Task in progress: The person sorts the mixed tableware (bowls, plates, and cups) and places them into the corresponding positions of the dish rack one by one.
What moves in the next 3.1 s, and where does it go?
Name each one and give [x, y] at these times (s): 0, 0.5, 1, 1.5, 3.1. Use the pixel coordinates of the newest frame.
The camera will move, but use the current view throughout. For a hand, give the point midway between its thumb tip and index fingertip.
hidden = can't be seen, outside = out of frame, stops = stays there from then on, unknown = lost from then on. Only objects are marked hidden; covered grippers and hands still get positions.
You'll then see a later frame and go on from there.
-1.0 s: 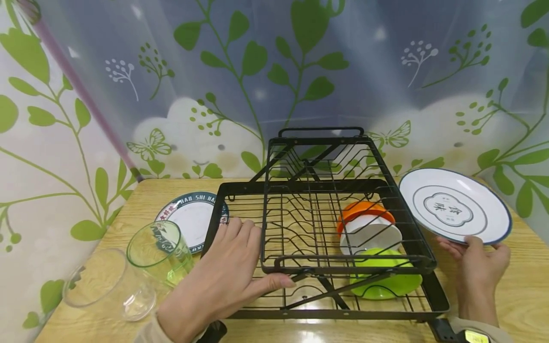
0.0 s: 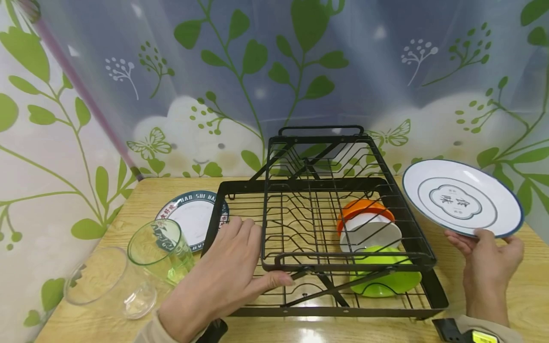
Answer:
large white plate with blue rim: [461, 199] [464, 197] [471, 195] [476, 195] [489, 191]
right hand: [476, 227] [479, 225] [485, 225] [491, 224] [507, 221]

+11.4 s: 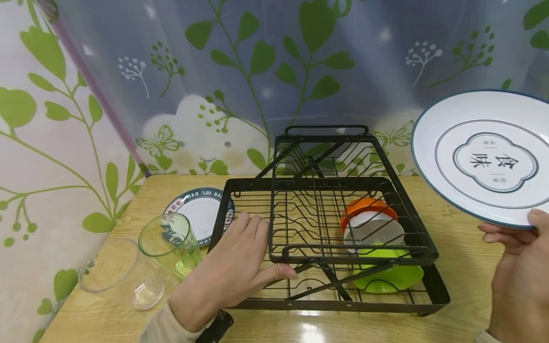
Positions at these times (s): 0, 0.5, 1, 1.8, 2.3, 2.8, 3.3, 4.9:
large white plate with blue rim: [488, 154] [488, 152] [489, 150] [486, 148] [484, 143] [483, 138] [472, 134] hidden

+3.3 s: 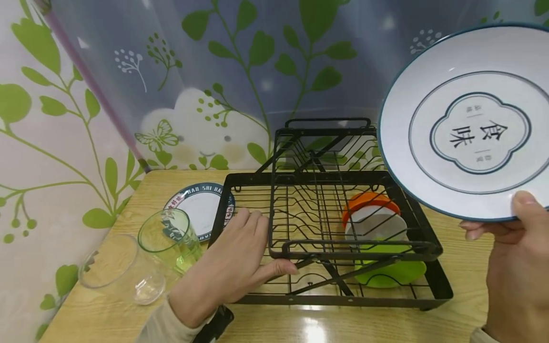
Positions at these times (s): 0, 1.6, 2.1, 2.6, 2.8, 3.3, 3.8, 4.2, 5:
large white plate with blue rim: [479, 126] hidden [438, 123] [405, 154] [378, 171] [373, 176] [365, 190] [364, 188] [362, 184]

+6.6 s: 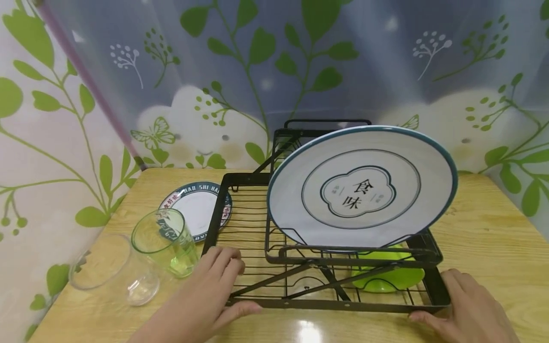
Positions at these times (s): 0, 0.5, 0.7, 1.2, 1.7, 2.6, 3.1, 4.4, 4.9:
clear colorless cup: [115, 270] [115, 270] [115, 270] [115, 270] [114, 260] [93, 260] [88, 260] [83, 271] [109, 266]
left hand: [255, 279] [162, 241] [132, 238] [107, 247] [142, 254] [136, 258] [135, 258] [139, 264] [155, 269]

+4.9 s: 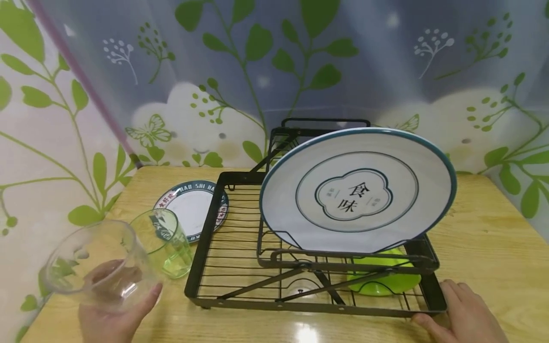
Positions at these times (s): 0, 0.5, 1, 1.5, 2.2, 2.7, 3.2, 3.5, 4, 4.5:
clear colorless cup: [101, 268] [133, 271] [162, 271] [182, 274] [183, 263] [177, 252] [196, 256] [195, 252] [204, 250] [209, 244]
left hand: [149, 271] [179, 279] [188, 275] [203, 275] [205, 264] [200, 253] [212, 255] [211, 253] [219, 256] [217, 249]

